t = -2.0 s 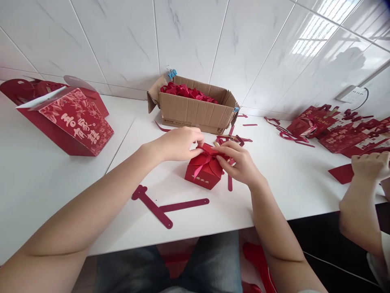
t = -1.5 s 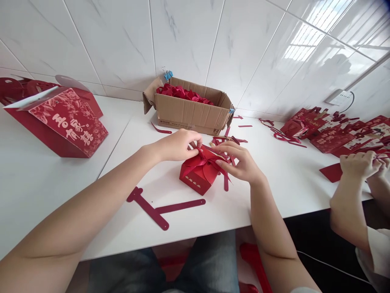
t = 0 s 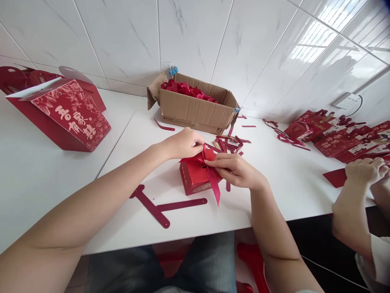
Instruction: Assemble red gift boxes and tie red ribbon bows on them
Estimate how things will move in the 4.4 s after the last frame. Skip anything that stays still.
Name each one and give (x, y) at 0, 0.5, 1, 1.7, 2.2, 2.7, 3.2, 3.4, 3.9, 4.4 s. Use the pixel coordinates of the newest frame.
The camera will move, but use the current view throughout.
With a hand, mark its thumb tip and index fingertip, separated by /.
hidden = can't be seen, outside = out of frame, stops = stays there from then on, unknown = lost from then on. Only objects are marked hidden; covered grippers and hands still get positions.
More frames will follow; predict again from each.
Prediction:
small red gift box with ribbon bow: (197, 173) (199, 175) (198, 174) (201, 164) (200, 163) (200, 164) (201, 169) stops
left hand: (199, 148)/(191, 149) (197, 150)/(191, 153) (198, 148)/(190, 148) (196, 140)/(195, 143) (192, 140)/(192, 143) (193, 143)/(198, 148) (200, 143)/(197, 152) (199, 143)/(198, 151) (198, 149)/(197, 151) unknown
right hand: (219, 167)/(203, 167) (212, 168)/(200, 161) (211, 168)/(198, 166) (218, 166)/(215, 155) (222, 154)/(219, 152) (216, 155)/(215, 154) (223, 164)/(205, 158) (222, 164)/(205, 159) (223, 162)/(212, 152) (219, 184)/(209, 142)

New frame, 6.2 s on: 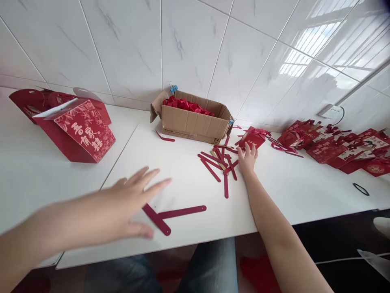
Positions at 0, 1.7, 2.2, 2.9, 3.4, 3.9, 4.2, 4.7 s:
small red gift box with ribbon bow: (252, 140) (269, 139) (269, 139) (269, 139) (269, 139) hidden hidden hidden
pile of red handle strips: (219, 161) (201, 182) (202, 185) (204, 185) (207, 174) (186, 162) (186, 162) (179, 158)
left hand: (151, 235)/(168, 189) (197, 168)/(199, 150) (196, 173)/(200, 154) (200, 169)/(199, 155) (200, 169)/(197, 150) (178, 153)/(171, 139) (169, 152)/(165, 134) (167, 152)/(166, 132)
right hand: (239, 148)/(245, 143) (235, 125)/(241, 124) unknown

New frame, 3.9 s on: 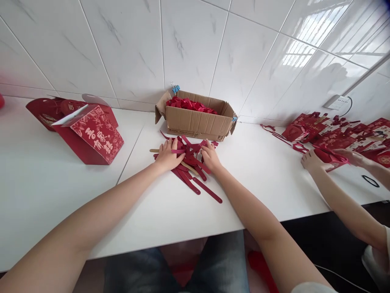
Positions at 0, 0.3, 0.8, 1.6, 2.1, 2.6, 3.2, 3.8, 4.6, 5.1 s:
pile of red handle strips: (191, 160) (191, 161) (184, 157) (186, 159) (185, 156) (185, 157) (189, 152) (192, 150) stops
gold strip: hidden hidden hidden hidden hidden hidden hidden (191, 158) (178, 142) (189, 169)
left hand: (183, 153)/(175, 139) (175, 151)/(169, 134) (172, 151)/(170, 133) (174, 151)/(172, 133) (174, 149)/(172, 135) (175, 178)/(183, 143) (178, 164)/(178, 133) (187, 157)/(186, 148) (183, 144)/(178, 151) (195, 176)/(197, 157)
right hand: (203, 150)/(197, 148) (209, 167)/(202, 159) (238, 140)/(234, 143) (259, 147)/(253, 145) (240, 142)/(239, 136) (216, 146)/(218, 151) (205, 172)/(209, 146) (211, 165)/(210, 165) (209, 166)/(210, 166) (214, 165)/(207, 163)

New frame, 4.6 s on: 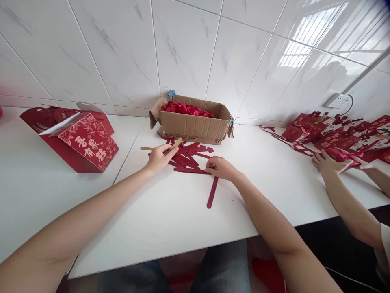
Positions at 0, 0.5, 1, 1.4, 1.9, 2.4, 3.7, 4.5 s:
gold strip: (173, 146) (185, 174) (181, 171) (183, 179) (185, 181) stops
long red strip: hidden hidden hidden hidden hidden (180, 141) (150, 201) (150, 201)
left hand: (178, 148)/(173, 156) (191, 182)/(193, 161) (168, 155)/(174, 152) (176, 157)/(178, 158) (178, 161)/(179, 162) (180, 144)/(181, 147) (175, 153)/(179, 150) (167, 153)/(169, 151)
right hand: (206, 170)/(208, 170) (211, 169)/(204, 168) (206, 166)/(205, 168) (208, 173)/(200, 175) (206, 171)/(199, 173) (204, 154)/(200, 155) (219, 154)/(213, 145) (217, 158)/(217, 154)

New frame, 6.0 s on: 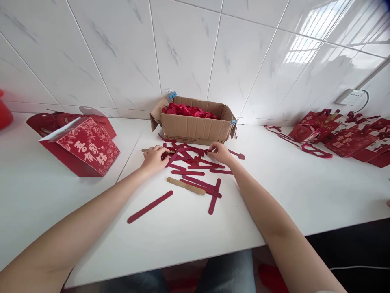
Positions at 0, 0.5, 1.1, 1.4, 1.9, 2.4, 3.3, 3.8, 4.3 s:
gold strip: (186, 186) (186, 186) (186, 186) (186, 186) (186, 186) (186, 186) (186, 186) (186, 186) (185, 166)
long red strip: (151, 207) (151, 207) (151, 207) (151, 207) (151, 207) (151, 207) (151, 207) (169, 200) (171, 175)
red handle strap with gold stud: (206, 152) (217, 155) (218, 156) (212, 157) (221, 152) (221, 152) (236, 159) stops
left hand: (169, 156)/(170, 154) (169, 156)/(170, 154) (169, 156)/(170, 154) (169, 156)/(171, 154) (169, 156)/(171, 154) (169, 156)/(170, 154) (161, 219)/(184, 170) (179, 260)/(192, 208) (211, 180)/(192, 159)
right hand: (208, 153)/(209, 151) (237, 161)/(233, 162) (231, 164)/(225, 162) (228, 163)/(220, 161) (241, 159)/(235, 156) (228, 159)/(223, 153) (219, 215)/(207, 166) (205, 172)/(208, 152) (215, 166)/(220, 146)

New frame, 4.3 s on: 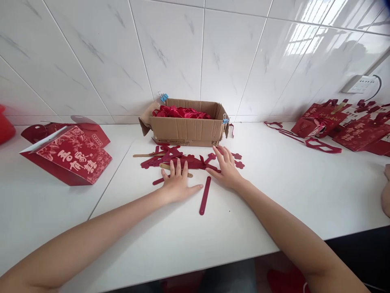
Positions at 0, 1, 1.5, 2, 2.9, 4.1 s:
large red floral gift box: (73, 155) (124, 162) (187, 194) (185, 200) (163, 201) (155, 197)
long red strip: (161, 180) (166, 172) (166, 172) (166, 172) hidden hidden
red handle strap with gold stud: (230, 160) (230, 160) (230, 160) (230, 160) (215, 155) (167, 114)
left hand: (203, 184)/(185, 162) (113, 167)/(101, 155) (170, 205)/(168, 188) (159, 211)/(151, 202) (156, 194)/(160, 180) (162, 142)/(173, 153)
right hand: (207, 169)/(212, 147) (208, 169)/(215, 146) (199, 207)/(200, 195) (198, 211)/(195, 204) (213, 157)/(212, 157) (171, 134)/(183, 126)

